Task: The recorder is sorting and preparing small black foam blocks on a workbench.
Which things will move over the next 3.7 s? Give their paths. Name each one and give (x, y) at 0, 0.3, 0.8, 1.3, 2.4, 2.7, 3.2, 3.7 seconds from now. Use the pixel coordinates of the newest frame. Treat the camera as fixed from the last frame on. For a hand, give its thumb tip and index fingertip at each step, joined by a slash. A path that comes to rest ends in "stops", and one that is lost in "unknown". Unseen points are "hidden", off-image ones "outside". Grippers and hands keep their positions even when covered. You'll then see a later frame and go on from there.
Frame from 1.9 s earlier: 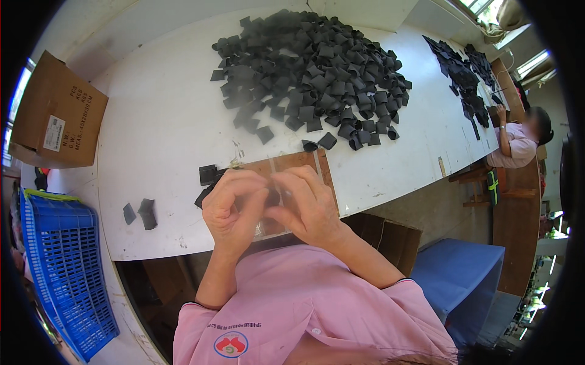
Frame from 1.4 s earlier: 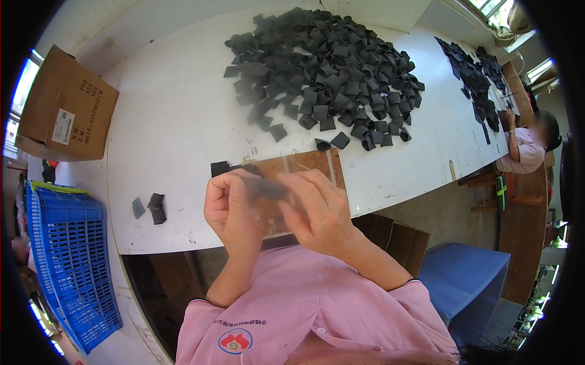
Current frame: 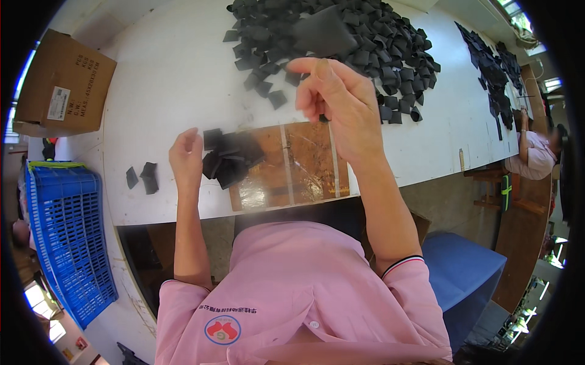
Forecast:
small black foam sleeve: (213, 139) (213, 140) (273, 189) (290, 190) (279, 183) (270, 190) (261, 168) (242, 166)
left hand: (201, 138)/(197, 134) (205, 139)/(197, 140) (260, 179)/(266, 166) (274, 184)/(276, 182) (273, 184)/(272, 174) (263, 182)/(265, 169) (254, 157)/(255, 141) (231, 155)/(238, 154)
right hand: (317, 77)/(294, 96) (301, 172)/(294, 183) (284, 181)/(280, 186) (301, 178)/(299, 185) (293, 177)/(293, 177) (288, 171)/(285, 182) (277, 147)/(277, 159) (267, 175)/(276, 154)

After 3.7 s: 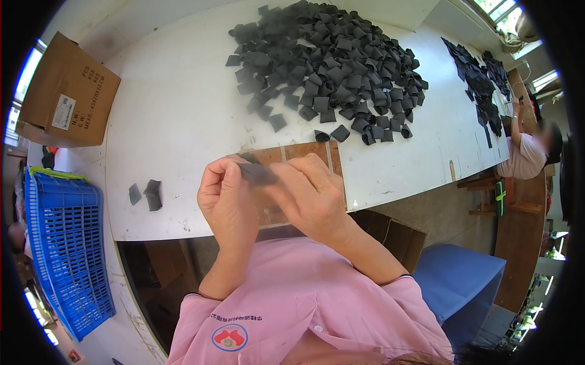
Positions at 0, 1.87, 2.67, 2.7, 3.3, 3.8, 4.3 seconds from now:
small black foam sleeve: (257, 174) (307, 149) hidden hidden hidden hidden hidden
small black foam sleeve: hidden hidden (271, 200) (274, 199) (287, 180) (284, 191) (272, 191)
left hand: (239, 170)/(245, 170) (237, 172)/(234, 166) (264, 220)/(268, 218) (263, 217)/(263, 211) (281, 199)/(279, 201) (277, 196)/(274, 186) (251, 182)/(255, 169)
right hand: (272, 189)/(280, 169) (302, 154)/(302, 154) (275, 199)/(271, 203) (278, 197)/(274, 201) (291, 198)/(295, 188) (292, 188)/(295, 186) (282, 164)/(283, 183)

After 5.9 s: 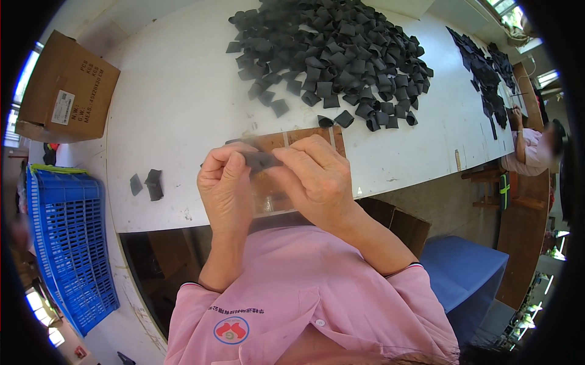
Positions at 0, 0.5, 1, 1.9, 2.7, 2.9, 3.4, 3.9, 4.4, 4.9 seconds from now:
small black foam sleeve: (261, 161) (261, 163) (316, 90) hidden hidden hidden hidden hidden hidden hidden
small black foam sleeve: hidden hidden hidden (280, 175) (274, 172) (276, 173) (281, 164) (257, 161) (268, 168) (260, 164)
left hand: (239, 157)/(244, 158) (243, 164)/(247, 160) (267, 170)/(262, 161) (268, 174)/(262, 169) (250, 163)/(259, 150) (254, 162)/(262, 148) (270, 158)/(265, 138) (232, 159)/(242, 157) (247, 171)/(250, 168) (263, 160)/(258, 160)
right hand: (277, 171)/(283, 156) (280, 166)/(284, 157) (305, 125)/(296, 123) (290, 176)/(292, 171) (279, 148)/(284, 169) (281, 149)/(287, 170) (285, 160)/(296, 142) (275, 167)/(281, 157) (279, 170)/(286, 162) (285, 168)/(285, 164)

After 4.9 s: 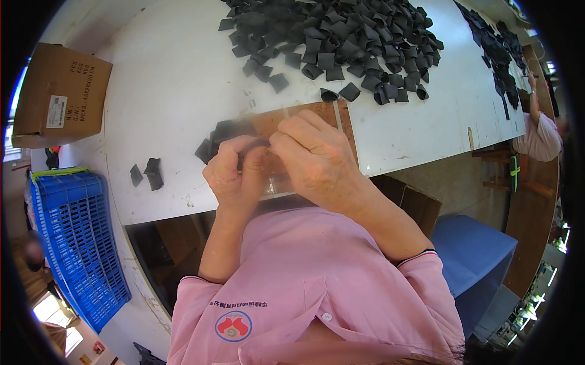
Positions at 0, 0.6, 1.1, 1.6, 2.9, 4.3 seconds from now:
small black foam sleeve: (255, 146) (286, 152) (284, 157) (338, 85) hidden hidden
small black foam sleeve: hidden hidden hidden hidden (288, 173) (274, 155)
left hand: (258, 142)/(253, 142) (271, 166)/(265, 156) (273, 172)/(270, 176) (233, 158)/(226, 149) (279, 172)/(278, 173) (247, 150)/(251, 133)
right hand: (282, 150)/(282, 146) (302, 163)/(295, 178) (296, 170)/(300, 162) (346, 91)/(344, 87) (292, 173)/(295, 168) (276, 129)/(281, 148)

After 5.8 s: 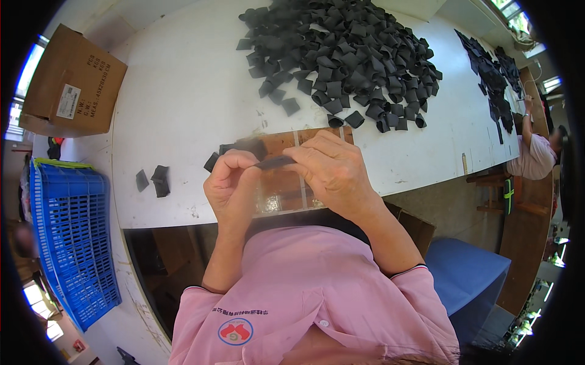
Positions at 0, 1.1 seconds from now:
left hand: (261, 168)/(255, 166) (271, 167)/(270, 160)

